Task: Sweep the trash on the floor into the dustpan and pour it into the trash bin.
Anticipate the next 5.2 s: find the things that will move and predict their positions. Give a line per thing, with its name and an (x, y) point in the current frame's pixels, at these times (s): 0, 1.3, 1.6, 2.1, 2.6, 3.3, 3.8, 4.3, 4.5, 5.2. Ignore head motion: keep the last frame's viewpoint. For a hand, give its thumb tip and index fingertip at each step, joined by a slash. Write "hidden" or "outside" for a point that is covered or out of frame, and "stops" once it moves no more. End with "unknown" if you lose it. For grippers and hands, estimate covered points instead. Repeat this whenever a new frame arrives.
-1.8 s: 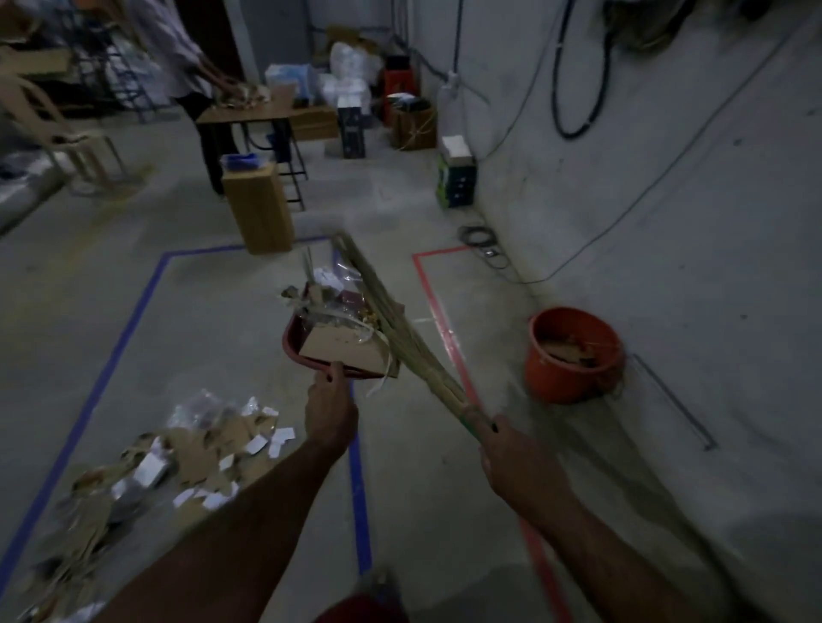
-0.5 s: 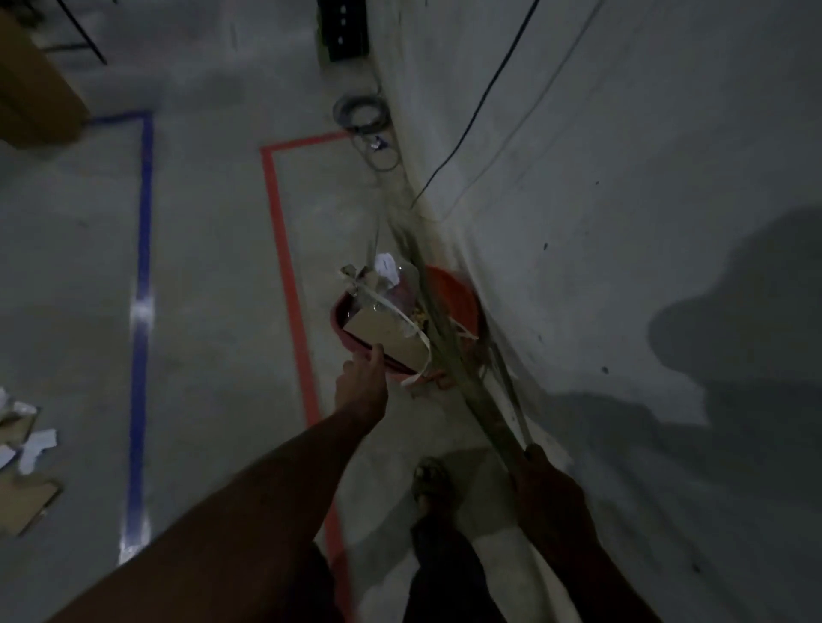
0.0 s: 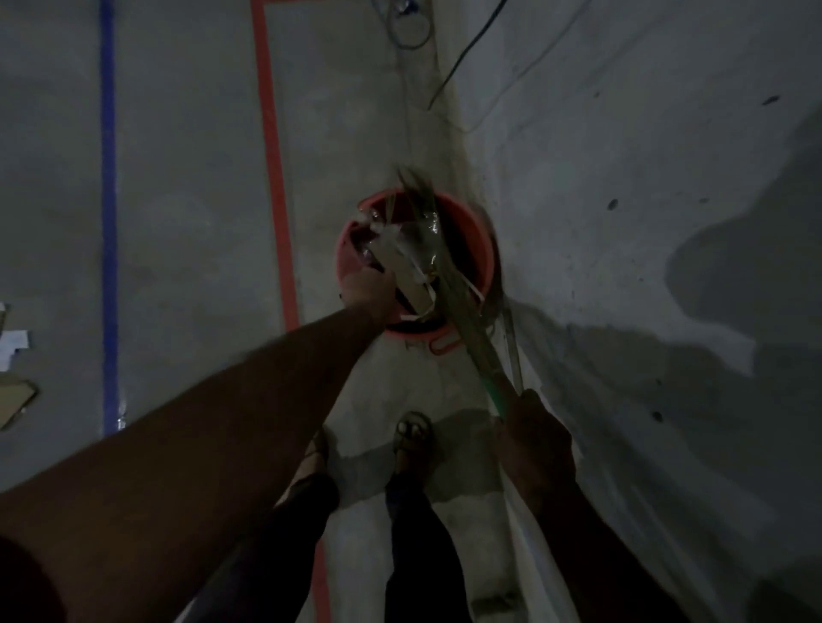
red plastic dustpan: (370, 263) (263, 308) (112, 329) outside outside outside outside outside outside outside
grass broom with green handle: (465, 315) (422, 337) (283, 338) outside outside outside outside outside outside outside
pile of cardboard, paper and plastic scraps: (13, 379) (13, 379) (13, 379) (13, 379) (13, 379) (13, 379) (13, 379) (13, 379) outside outside
bunch of cardboard, strips and clear wrap: (408, 263) (432, 269) (432, 269) (432, 269) hidden hidden hidden hidden hidden hidden
left hand: (391, 296)/(386, 285) (243, 369)/(243, 324) (108, 432)/(104, 368) outside outside outside outside outside outside outside
right hand: (499, 421)/(508, 401) (478, 514)/(492, 445) (369, 500)/(376, 426) outside outside outside outside outside outside outside

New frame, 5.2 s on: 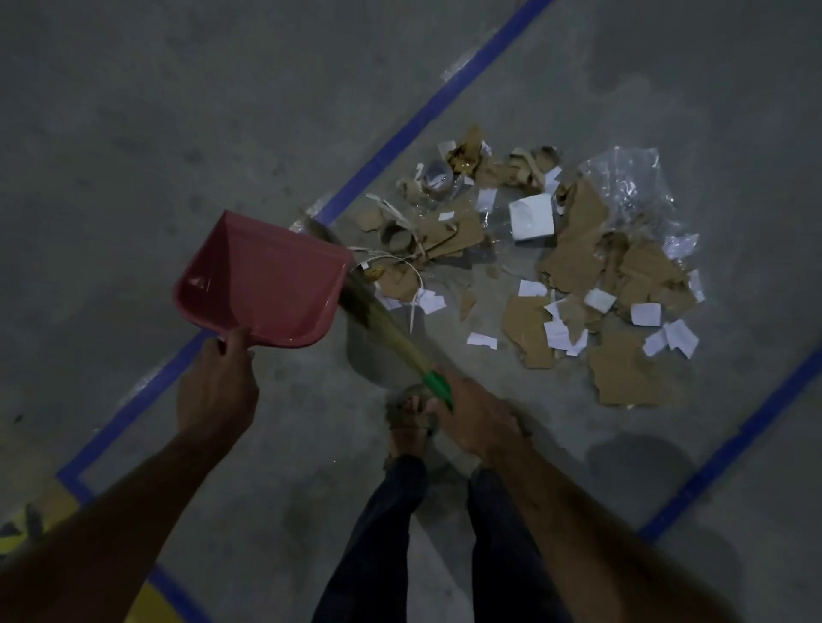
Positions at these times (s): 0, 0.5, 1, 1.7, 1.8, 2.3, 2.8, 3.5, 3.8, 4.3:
red plastic dustpan: (265, 283) (317, 300) (349, 336) (394, 289) (397, 287) (414, 300) (437, 307) (444, 308) (452, 314) (534, 416)
grass broom with green handle: (396, 338) (487, 369) (518, 299) (496, 273) (500, 284) (499, 325) (532, 324) (513, 355) (545, 376) (755, 613)
pile of cardboard, paper and plastic scraps: (539, 257) (551, 257) (558, 257) (539, 250) (543, 248) (554, 254) (561, 254) (567, 272) stops
bunch of taped cardboard and tape roll: (424, 241) (441, 240) (426, 258) (439, 269) (446, 266) (468, 272) (484, 279) (479, 274) (501, 275) (676, 348)
left hand: (244, 362)/(242, 341) (296, 370)/(295, 353) (320, 381)/(319, 367) (378, 322)/(375, 308) (383, 324)/(380, 308) (403, 338)/(402, 327) (419, 348)/(420, 336) (438, 361)/(445, 340) (452, 382)/(458, 362) (511, 557)/(523, 513)
right hand: (435, 398)/(436, 368) (557, 487)/(555, 451) (576, 418)/(577, 383) (576, 316)/(548, 292) (567, 338)/(547, 310) (548, 409)/(544, 370) (578, 397)/(574, 364) (568, 469)/(564, 424) (623, 540)/(615, 486) outside

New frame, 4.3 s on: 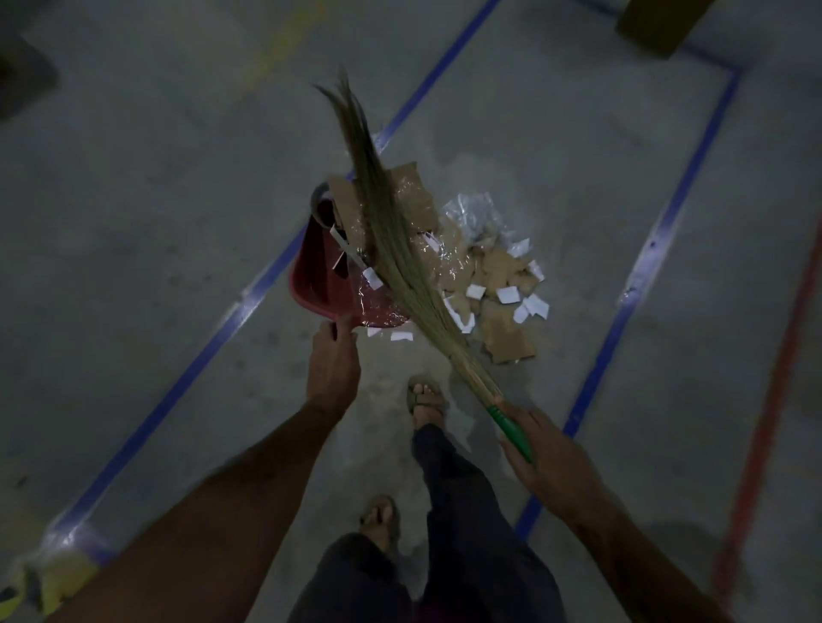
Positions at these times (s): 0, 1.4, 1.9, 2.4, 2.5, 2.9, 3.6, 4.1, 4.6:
red plastic dustpan: (344, 270) outside outside outside outside outside outside outside outside
grass broom with green handle: (430, 315) outside outside outside outside outside outside outside outside
bunch of taped cardboard and tape roll: (385, 231) outside outside outside outside outside outside stops
left hand: (354, 341)/(355, 319) outside outside outside outside outside outside outside outside
right hand: (501, 439)/(499, 404) outside outside outside outside outside outside outside outside

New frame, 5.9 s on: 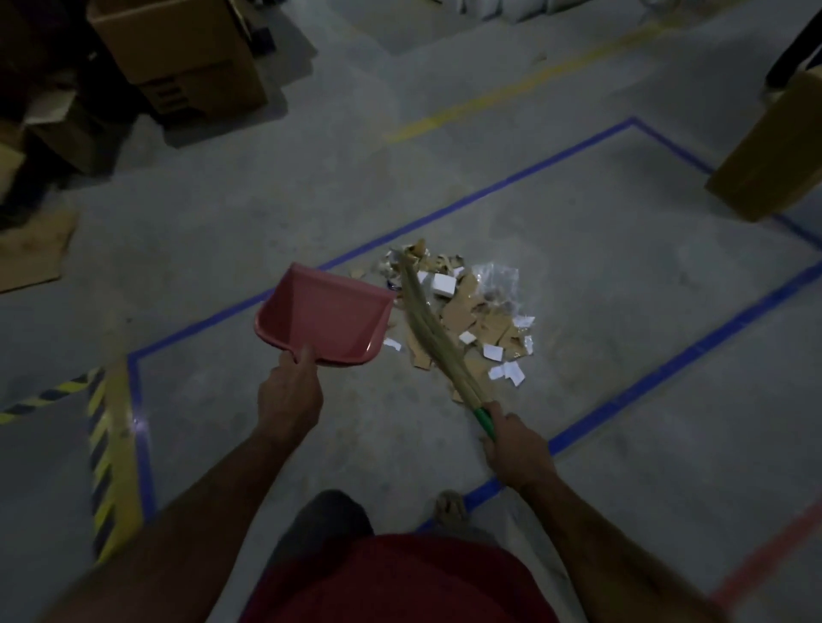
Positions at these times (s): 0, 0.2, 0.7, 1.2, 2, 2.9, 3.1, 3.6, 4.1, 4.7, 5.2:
red plastic dustpan: (325, 316) (303, 272) (297, 230) (335, 247) (334, 247) (368, 259) (371, 267) (378, 310) (398, 320) (401, 328) (406, 330)
grass broom with green handle: (446, 355) (415, 322) (356, 278) (389, 293) (389, 250) (428, 284) (449, 275) (456, 316) (449, 338) (431, 345) (450, 330)
left hand: (304, 378)/(305, 356) (287, 325)/(287, 310) (283, 265)/(284, 257) (320, 271)/(321, 264) (322, 267)/(322, 261) (349, 277)/(350, 272) (352, 284)/(352, 278) (358, 314)/(366, 314) (370, 320)/(378, 318) (377, 336)/(384, 330) (379, 344)/(387, 337)
right hand: (482, 432)/(488, 401) (450, 383)/(454, 358) (372, 304)/(376, 295) (393, 319)/(397, 312) (387, 259)/(392, 257) (431, 315)/(435, 303) (449, 312)/(459, 301) (464, 351)/(470, 340) (460, 373)/(464, 363) (441, 391)/(447, 373) (450, 365)/(460, 355)

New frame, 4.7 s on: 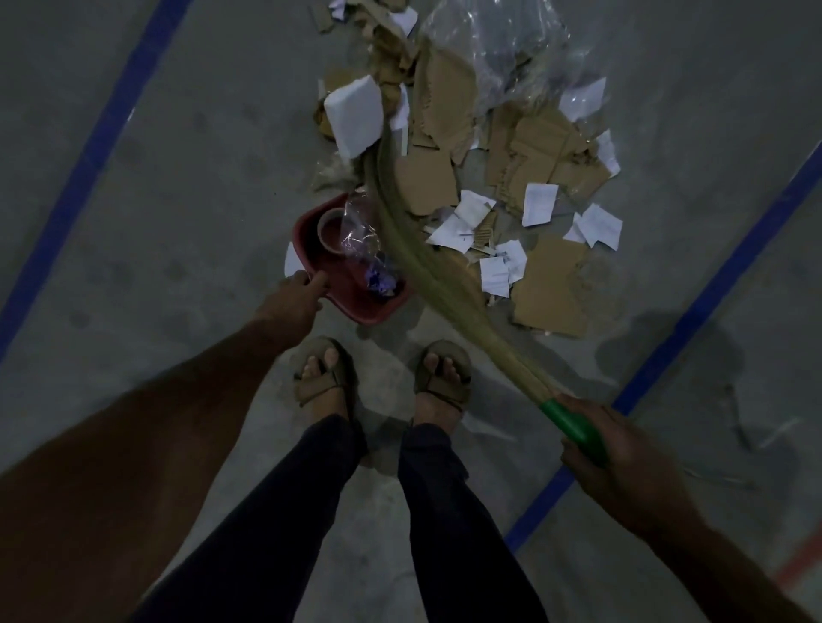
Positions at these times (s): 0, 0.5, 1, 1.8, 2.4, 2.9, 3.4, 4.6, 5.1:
red plastic dustpan: (353, 261) (365, 259) (389, 260) (184, 460) hidden hidden hidden hidden outside
grass broom with green handle: (465, 315) (497, 254) (446, 324) hidden hidden hidden hidden outside outside
pile of cardboard, paper and plastic scraps: (482, 161) (496, 153) (465, 186) stops
bunch of cardboard, ring and purple wrapper: (372, 234) (390, 239) (401, 229) (342, 168) hidden hidden hidden hidden outside
left hand: (313, 308)/(319, 287) (326, 320)/(335, 295) (377, 318)/(383, 300) outside/(214, 614) unknown
right hand: (562, 450)/(556, 397) (548, 362)/(554, 316) (495, 429)/(495, 381) unknown

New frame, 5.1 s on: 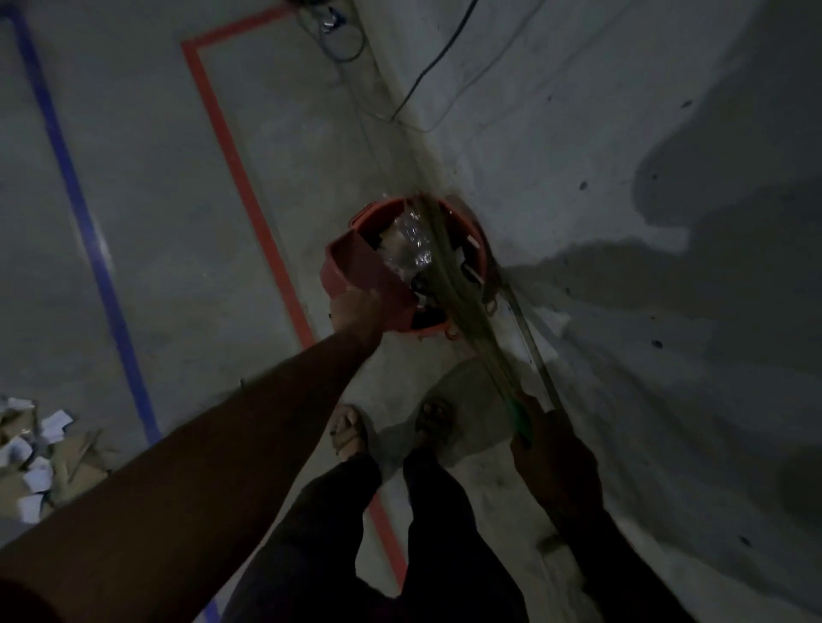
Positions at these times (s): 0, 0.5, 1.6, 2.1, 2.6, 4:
red plastic dustpan: (366, 280) (341, 295) hidden (331, 301) (300, 320) outside
grass broom with green handle: (475, 328) (482, 338) hidden (435, 329) (413, 327) outside
bunch of cardboard, ring and purple wrapper: (411, 251) (399, 260) hidden (383, 266) (405, 280) outside
left hand: (369, 306)/(370, 310) (341, 326)/(341, 318) unknown
right hand: (519, 422)/(530, 424) (517, 457)/(523, 439) unknown

